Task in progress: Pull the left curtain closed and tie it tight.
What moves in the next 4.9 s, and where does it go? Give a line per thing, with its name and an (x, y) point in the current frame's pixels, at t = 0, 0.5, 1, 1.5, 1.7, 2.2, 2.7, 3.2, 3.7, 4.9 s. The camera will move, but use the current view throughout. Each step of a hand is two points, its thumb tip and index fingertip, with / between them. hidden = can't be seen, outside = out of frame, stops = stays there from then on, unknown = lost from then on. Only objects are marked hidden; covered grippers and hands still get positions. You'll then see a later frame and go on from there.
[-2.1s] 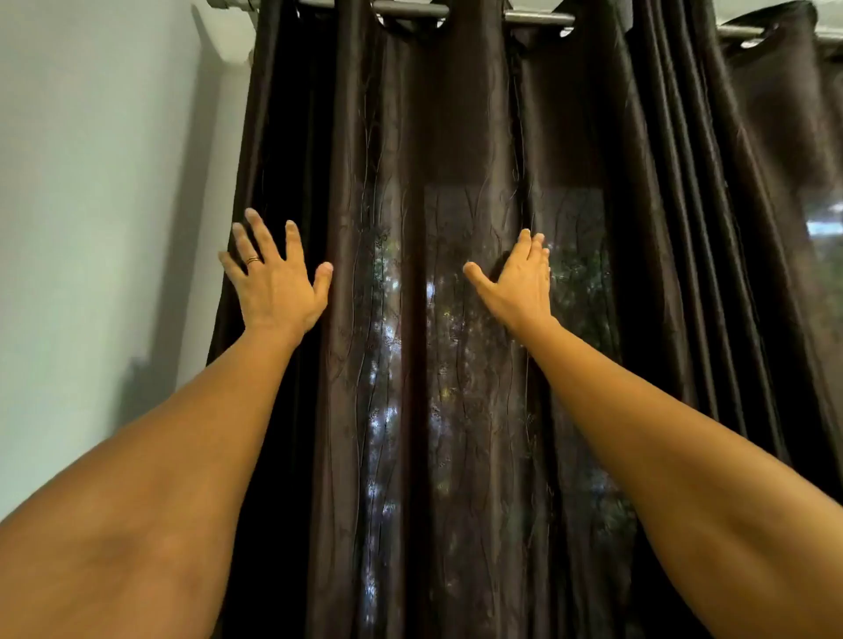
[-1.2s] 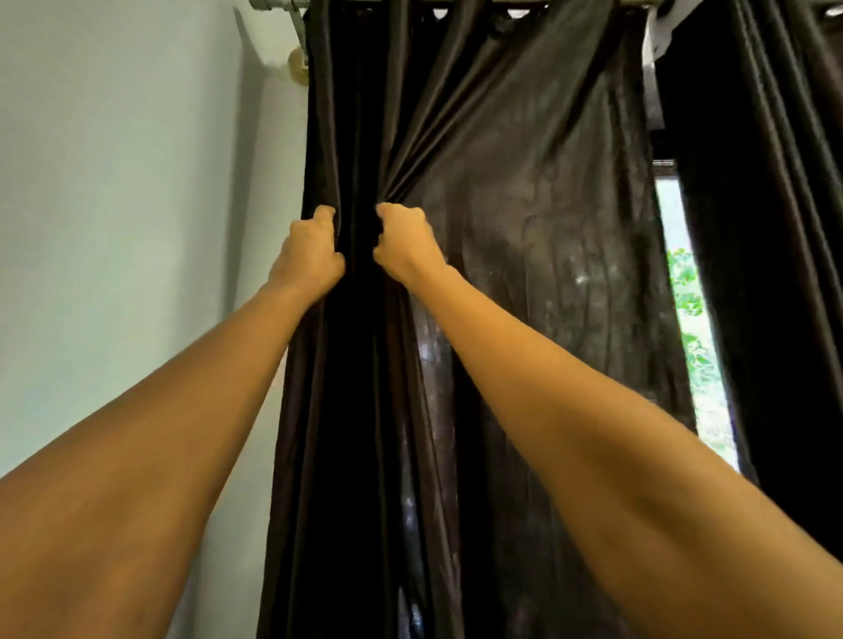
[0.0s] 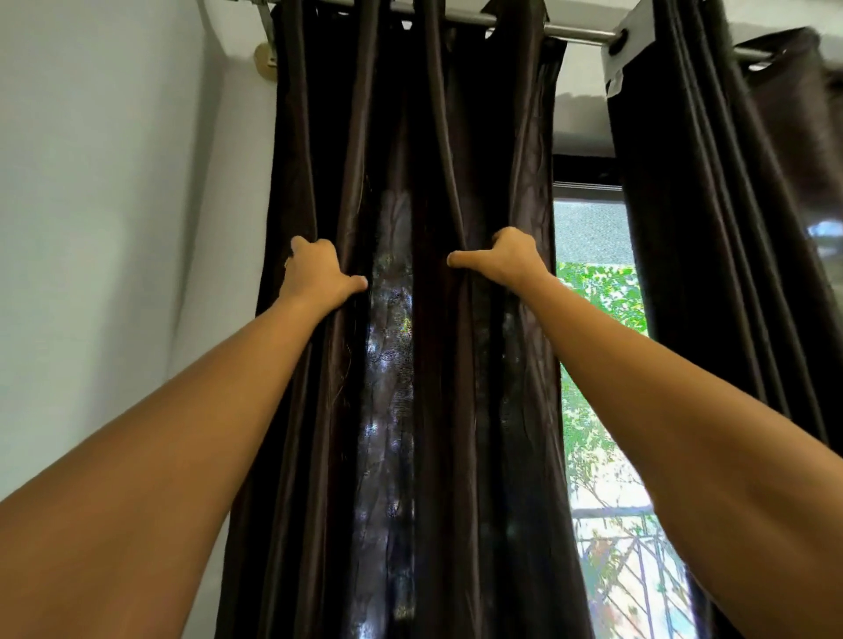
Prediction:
dark brown curtain: (402, 356) (323, 339) (205, 319) (213, 334) (252, 345) (299, 406) (325, 434) (338, 457) (319, 502) (315, 569)
left hand: (368, 282)/(331, 270) (271, 254)/(273, 256) (167, 228)/(179, 222) (182, 261)/(198, 263) (209, 281)/(216, 281) (271, 330)/(248, 346) (294, 416)/(281, 386) (303, 482)/(297, 510) (284, 594)/(283, 634) outside
right hand: (445, 259)/(483, 256) (333, 217)/(357, 220) (182, 193)/(204, 191) (210, 222)/(222, 216) (247, 245)/(252, 234) (301, 324)/(308, 301) (328, 423)/(318, 422) (331, 492)/(321, 504) (308, 602)/(292, 601) outside

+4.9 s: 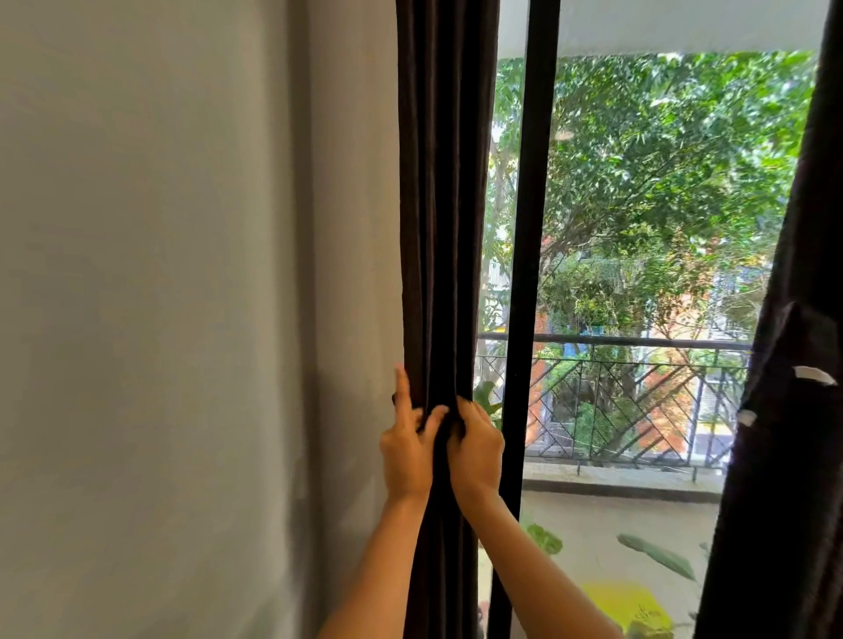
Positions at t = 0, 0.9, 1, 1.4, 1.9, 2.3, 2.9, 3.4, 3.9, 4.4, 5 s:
dark brown curtain: (441, 323) (437, 314) (434, 310) (433, 307) (433, 305) (428, 317) (434, 319) (434, 318) (430, 320) stops
dark brown fabric tie strap: (391, 393) (391, 393) (391, 393) (391, 393) (391, 393) (391, 393) (391, 393) (391, 393) (391, 393) (401, 389) (410, 411)
left hand: (441, 410)/(398, 367) (434, 413)/(434, 404) (431, 413)/(432, 406) (433, 411)/(430, 397) (437, 414)/(432, 400) (425, 421)/(418, 408) (420, 423)/(411, 404) (439, 422)/(437, 398) (434, 421)/(434, 401) (404, 386)/(384, 379) (415, 403)/(420, 396)
right hand: (455, 418)/(446, 395) (435, 443)/(426, 432) (432, 443)/(426, 425) (421, 437)/(420, 418) (408, 457)/(429, 416) (456, 460)/(443, 465) (467, 403)/(477, 385) (448, 438)/(448, 410) (430, 443)/(445, 410) (452, 440)/(453, 408) (452, 441)/(451, 407)

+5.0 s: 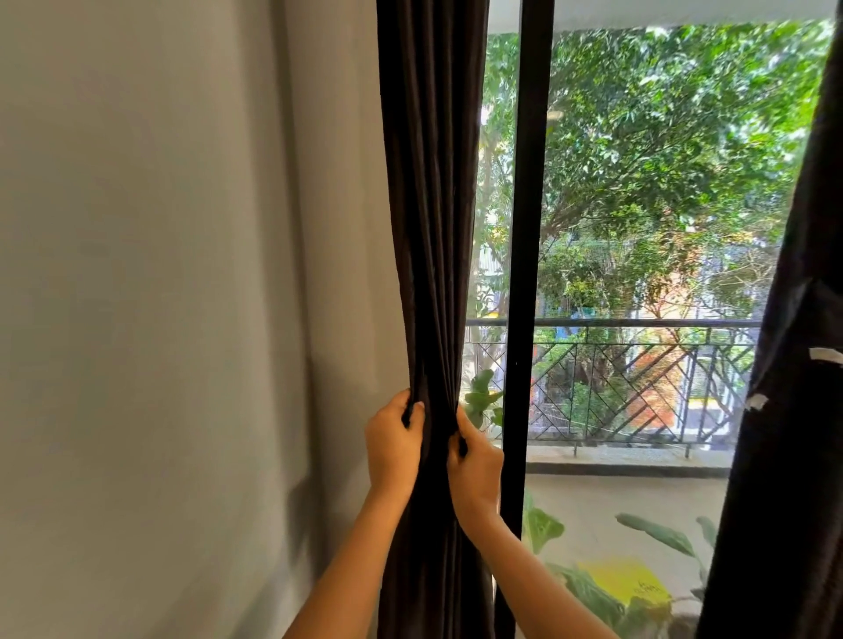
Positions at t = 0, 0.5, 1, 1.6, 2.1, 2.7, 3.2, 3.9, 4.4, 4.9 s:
dark brown fabric tie strap: (411, 406) (432, 417) (441, 431) (449, 421) (436, 414) (435, 414) (436, 410) stops
left hand: (417, 399)/(422, 391) (437, 408)/(435, 401) (410, 402)/(440, 392) (419, 419)/(438, 427) (424, 418)/(422, 403) (423, 406)/(432, 418) (417, 406)/(434, 416) (419, 402)/(428, 409) (422, 399)/(437, 419) (421, 396)/(439, 414)
right hand: (456, 436)/(454, 401) (449, 443)/(445, 403) (431, 451)/(433, 417) (434, 424)/(426, 433) (442, 411)/(436, 423) (446, 406)/(440, 406) (452, 403)/(444, 396) (457, 395)/(448, 409) (457, 395)/(448, 405) (460, 395)/(452, 397)

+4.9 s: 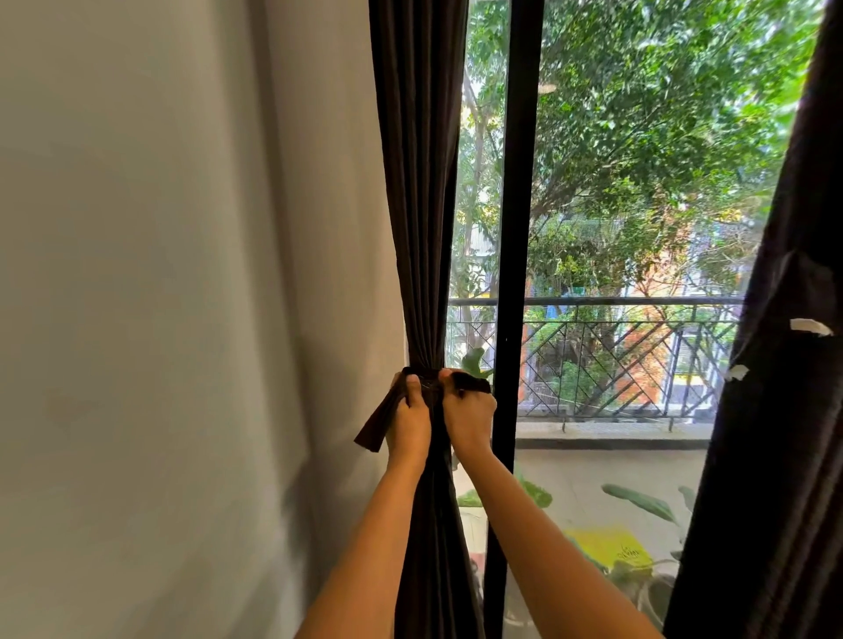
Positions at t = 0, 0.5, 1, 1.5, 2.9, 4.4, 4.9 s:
left hand: (410, 374)/(428, 391) (409, 374)/(415, 379) (407, 374)/(412, 374) (412, 373)/(431, 387) (433, 394)/(430, 399) (427, 404)/(412, 395) (431, 379)/(419, 364)
right hand: (449, 372)/(441, 375) (434, 372)/(431, 367) (436, 373)/(435, 385) (438, 378)/(454, 390) (447, 380)/(453, 387) (428, 382)/(412, 393) (436, 396)/(426, 388)

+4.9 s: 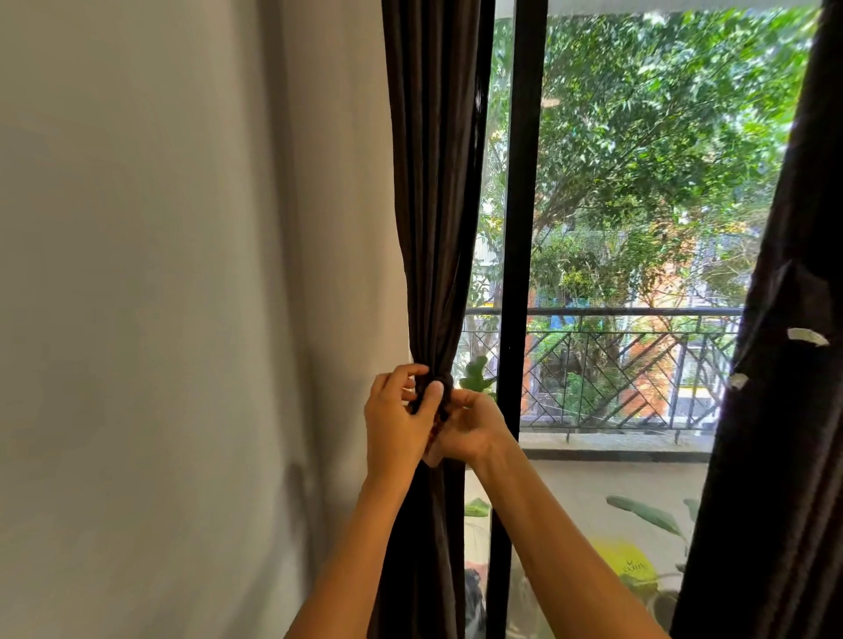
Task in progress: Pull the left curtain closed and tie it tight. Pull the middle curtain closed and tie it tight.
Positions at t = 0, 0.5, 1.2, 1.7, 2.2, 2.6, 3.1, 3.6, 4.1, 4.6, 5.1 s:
dark brown curtain: (436, 310) (435, 310) (433, 307) (431, 311) (422, 311) (606, 255) stops
dark brown curtain: (790, 329) (790, 329) (790, 329) (790, 329) (790, 329) (790, 329) (790, 329) (790, 329) outside outside outside
dark brown fabric tie strap: (436, 381) (437, 383) (436, 388) (437, 405) (434, 402) (428, 368) stops
left hand: (438, 382)/(426, 368) (445, 373)/(429, 370) (439, 358)/(433, 355) (442, 356)/(432, 361) (439, 345)/(420, 343) (516, 326)/(503, 325) (702, 296)/(689, 282) outside/(819, 242) (834, 234)/(833, 189) (803, 238)/(802, 201) outside
right hand: (443, 400)/(432, 392) (425, 418)/(422, 389) (431, 415)/(437, 411) (420, 429)/(437, 428) (432, 410)/(437, 420) (541, 364)/(551, 372) (746, 294)/(753, 294) outside outside (820, 248)/(833, 218) outside

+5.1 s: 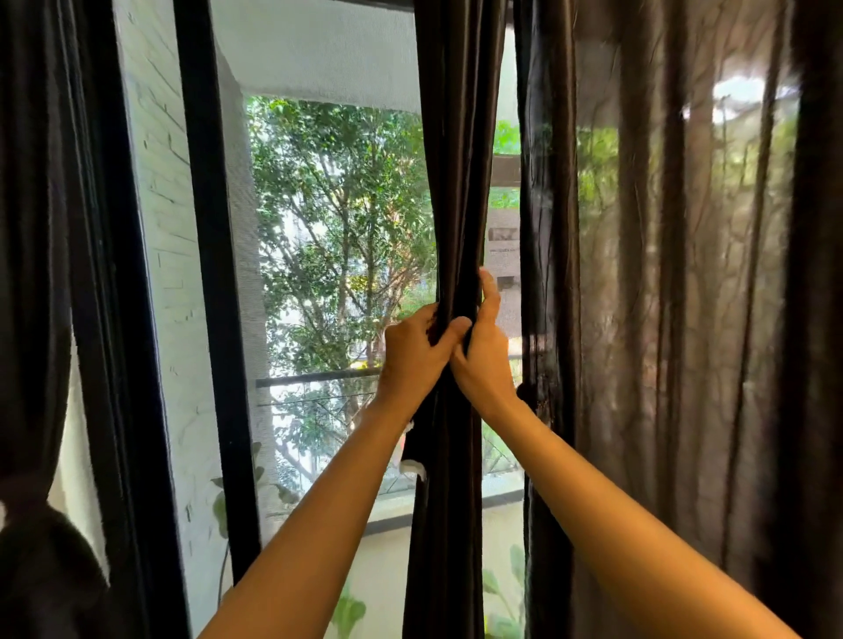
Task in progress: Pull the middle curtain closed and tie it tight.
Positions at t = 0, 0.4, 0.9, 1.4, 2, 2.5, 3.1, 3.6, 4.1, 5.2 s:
dark brown curtain: (454, 316) (485, 322) (506, 317) (500, 324) (514, 325) (511, 329) (519, 331) (522, 329) (529, 325) (530, 318)
brown tie strap with white ends: (415, 448) (415, 448) (415, 448) (415, 448) (415, 448) (415, 448) (415, 448) (415, 448) (415, 448) (444, 339)
left hand: (461, 313)/(453, 300) (467, 311)/(457, 307) (444, 323)/(435, 322) (468, 347)/(464, 336) (486, 340)/(480, 330) (477, 335)/(478, 334) (488, 337)/(476, 324) (491, 334)/(481, 326) (502, 332)/(492, 315) (498, 338)/(500, 318)
right hand: (457, 324)/(484, 270) (465, 330)/(480, 306) (511, 347)/(505, 326) (484, 374)/(474, 347) (488, 371)/(481, 354) (493, 373)/(479, 352) (503, 371)/(499, 350) (502, 376)/(493, 362) (513, 375)/(505, 334) (533, 332)/(515, 345)

